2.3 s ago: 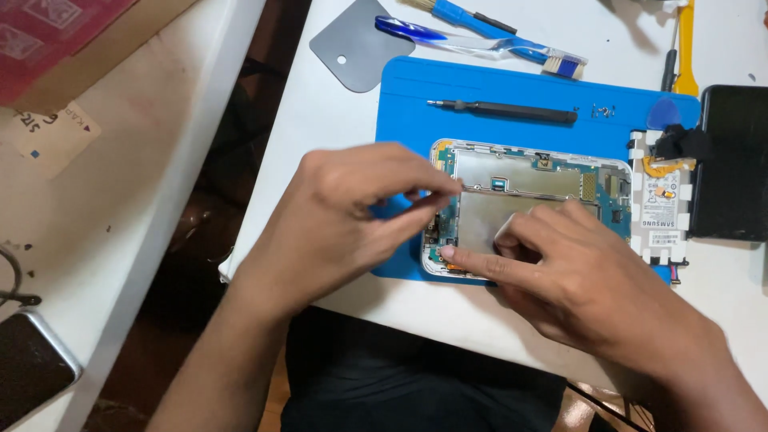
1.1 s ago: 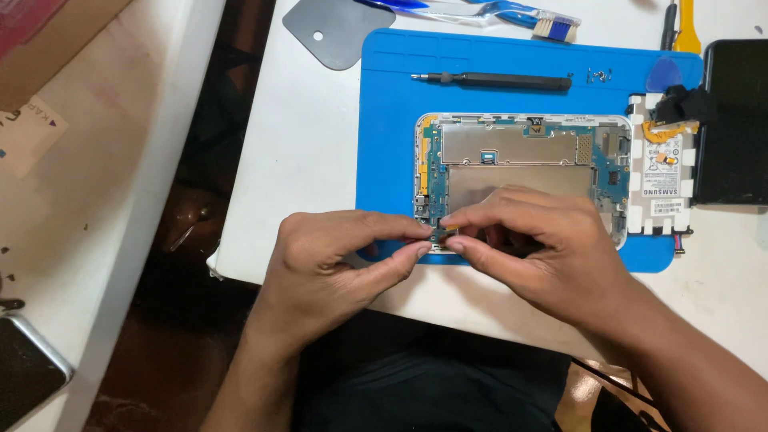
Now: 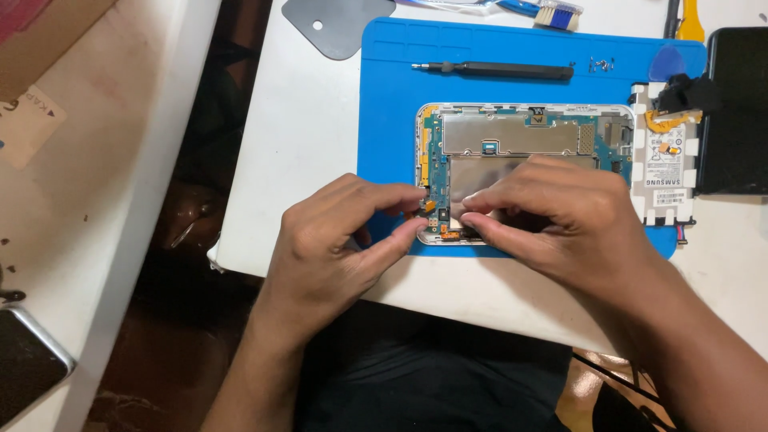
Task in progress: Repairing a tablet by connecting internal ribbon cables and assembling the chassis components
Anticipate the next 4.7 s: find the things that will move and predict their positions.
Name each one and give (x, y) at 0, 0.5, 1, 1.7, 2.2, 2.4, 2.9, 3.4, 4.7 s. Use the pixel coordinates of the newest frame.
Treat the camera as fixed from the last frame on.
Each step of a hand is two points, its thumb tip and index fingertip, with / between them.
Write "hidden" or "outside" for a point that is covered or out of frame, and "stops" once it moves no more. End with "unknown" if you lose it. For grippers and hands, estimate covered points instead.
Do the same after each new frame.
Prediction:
small orange ribbon cable assembly: (428, 208) (422, 201) (428, 209) (438, 220) (427, 214) hidden hidden hidden (432, 202)
left hand: (425, 227)/(419, 193) (405, 208)/(421, 177) (419, 215)/(426, 195) (435, 238)/(438, 208) (423, 223)/(428, 201) (416, 220)/(428, 202) (415, 219)/(445, 208) (455, 225)/(470, 172) (431, 212)/(431, 199)
right hand: (464, 228)/(462, 205) (463, 227)/(458, 201) (444, 229)/(447, 204) (446, 228)/(447, 208) (473, 197)/(478, 184) (469, 216)/(463, 193) (448, 229)/(443, 205) (464, 215)/(465, 204) (441, 242)/(437, 202)

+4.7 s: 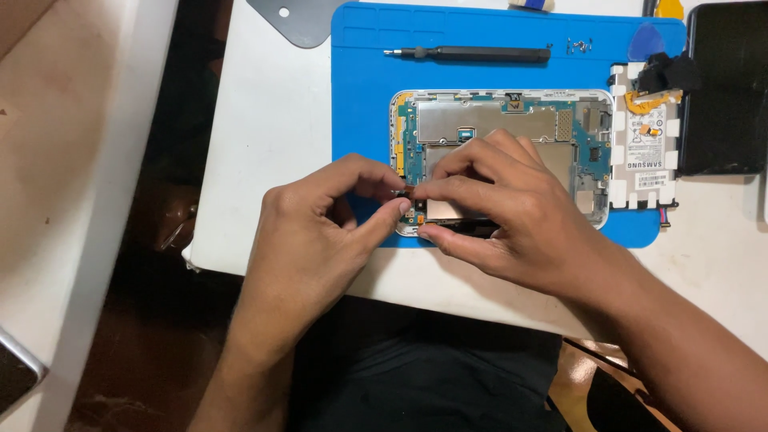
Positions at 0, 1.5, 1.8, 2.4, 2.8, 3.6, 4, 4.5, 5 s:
left hand: (407, 203)/(405, 190) (399, 205)/(396, 193) (400, 205)/(398, 195) (403, 204)/(398, 189) (380, 181)/(388, 173) (395, 182)/(392, 180) (388, 188)/(386, 186) (402, 188)/(404, 179) (390, 165)/(385, 170)
right hand: (419, 234)/(413, 193) (414, 230)/(411, 207) (420, 230)/(428, 191) (409, 242)/(412, 204) (411, 241)/(433, 203) (416, 247)/(425, 199) (417, 245)/(428, 206) stops

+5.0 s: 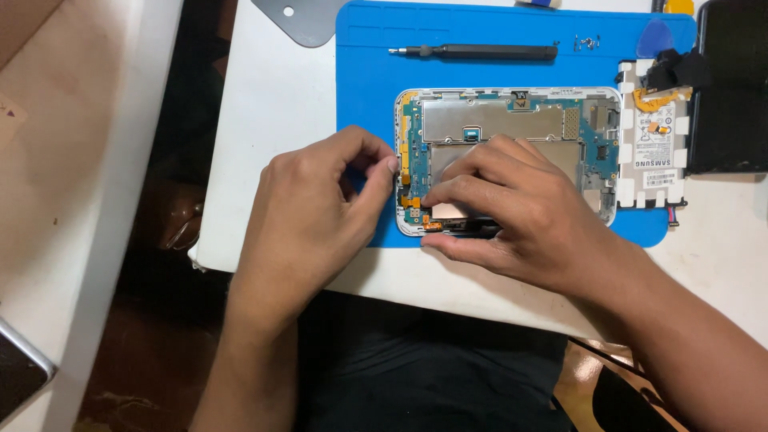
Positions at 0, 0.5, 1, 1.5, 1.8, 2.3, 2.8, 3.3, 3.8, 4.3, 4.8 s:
left hand: (392, 164)/(387, 168) (393, 190)/(403, 184) (385, 205)/(394, 200) (397, 197)/(401, 181) (399, 195)/(412, 172) (400, 196)/(411, 172) (404, 214)/(412, 194) (407, 224)/(385, 206) (408, 222)/(386, 206) (393, 184)/(405, 172) (405, 190)/(405, 181)
right hand: (420, 244)/(428, 206) (422, 244)/(427, 204) (422, 244)/(427, 204) (421, 245)/(424, 195) (422, 244)/(423, 187) (422, 247)/(430, 183) (422, 247)/(437, 206) (420, 235)/(417, 208) (421, 234)/(414, 204) (422, 252)/(431, 208) (428, 247)/(435, 205)

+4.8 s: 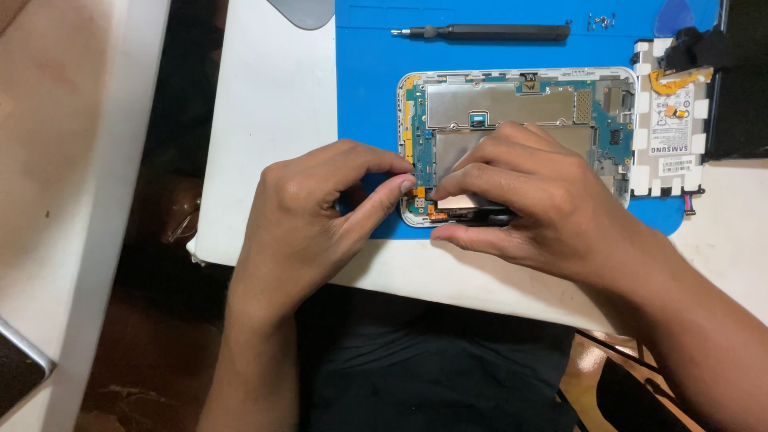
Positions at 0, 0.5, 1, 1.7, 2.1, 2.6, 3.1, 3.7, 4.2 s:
small orange ribbon cable assembly: (418, 190) (414, 191) (412, 192) (417, 193) (418, 186) (418, 187) (426, 184) (425, 183) (402, 161)
left hand: (407, 180)/(406, 172) (396, 193)/(414, 153) (393, 184)/(407, 163) (410, 192)/(416, 181) (414, 177)/(423, 152) (423, 204)/(412, 159) (417, 194)/(413, 152) (424, 190)/(391, 157) (403, 177)/(387, 142)
right hand: (431, 241)/(438, 196) (430, 214)/(432, 187) (434, 210)/(430, 177) (433, 211)/(431, 180) (437, 209)/(432, 183) (455, 187)/(444, 183) (443, 203)/(438, 184) (445, 203)/(429, 188) (458, 196)/(438, 166)

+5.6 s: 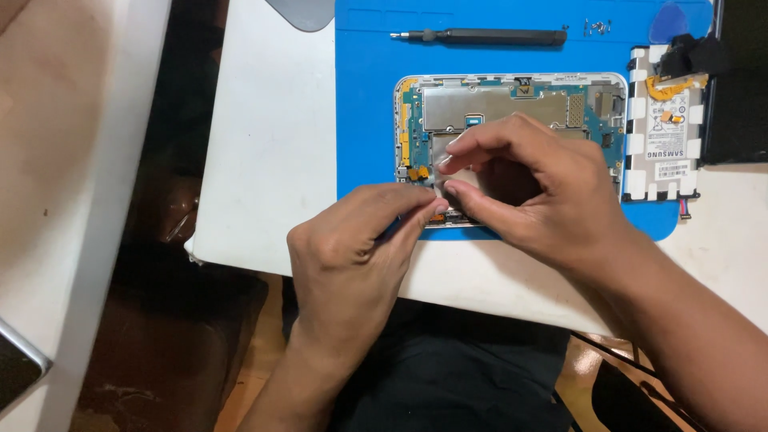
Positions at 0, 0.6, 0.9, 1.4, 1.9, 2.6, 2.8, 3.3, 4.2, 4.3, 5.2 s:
small orange ribbon cable assembly: (420, 174) (422, 172) (429, 162) (434, 164) (435, 167) (435, 172) (436, 167) (440, 174) stops
left hand: (439, 205)/(435, 196) (404, 179)/(405, 151) (405, 164)/(409, 160) (410, 157)/(415, 156) (408, 189)/(426, 151) (408, 190)/(421, 162) (400, 187)/(421, 147) (417, 190)/(423, 160) (421, 190)/(422, 170) (419, 184)/(426, 165) (400, 182)/(427, 168)
right hand: (448, 187)/(450, 152) (436, 200)/(449, 174) (436, 202)/(449, 165) (439, 191)/(443, 175) (444, 190)/(448, 177) (444, 197)/(447, 182) (443, 194)/(448, 181) (448, 186)/(449, 177) (445, 198)/(446, 188) (447, 197)/(444, 187) (440, 205)/(443, 194)

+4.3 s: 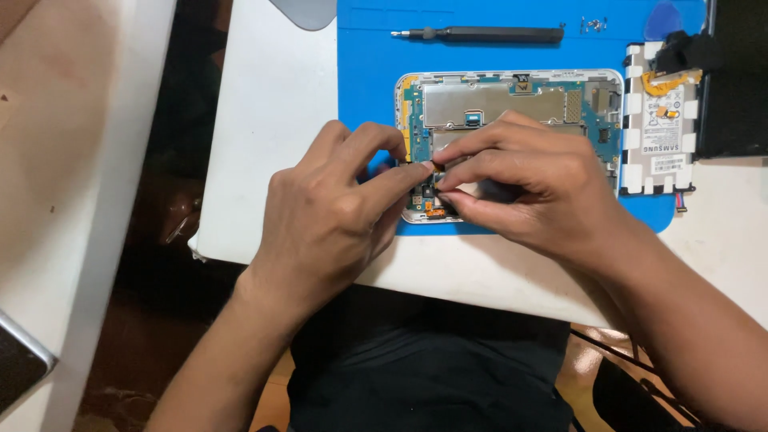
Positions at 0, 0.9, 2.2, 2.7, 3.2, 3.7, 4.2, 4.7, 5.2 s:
left hand: (416, 180)/(422, 161) (397, 178)/(423, 164) (422, 194)/(420, 182) (409, 192)/(419, 184) (409, 198)/(406, 194) (417, 196)/(420, 189) (405, 189)/(427, 163) (426, 192)/(427, 165) (426, 181)/(424, 168)
right hand: (443, 192)/(440, 183) (437, 200)/(439, 189) (438, 195)/(436, 182) (442, 199)/(428, 185) (458, 181)/(445, 185) (437, 182)/(444, 179) (440, 175)/(438, 163) (443, 186)/(437, 173) (440, 184)/(433, 171)

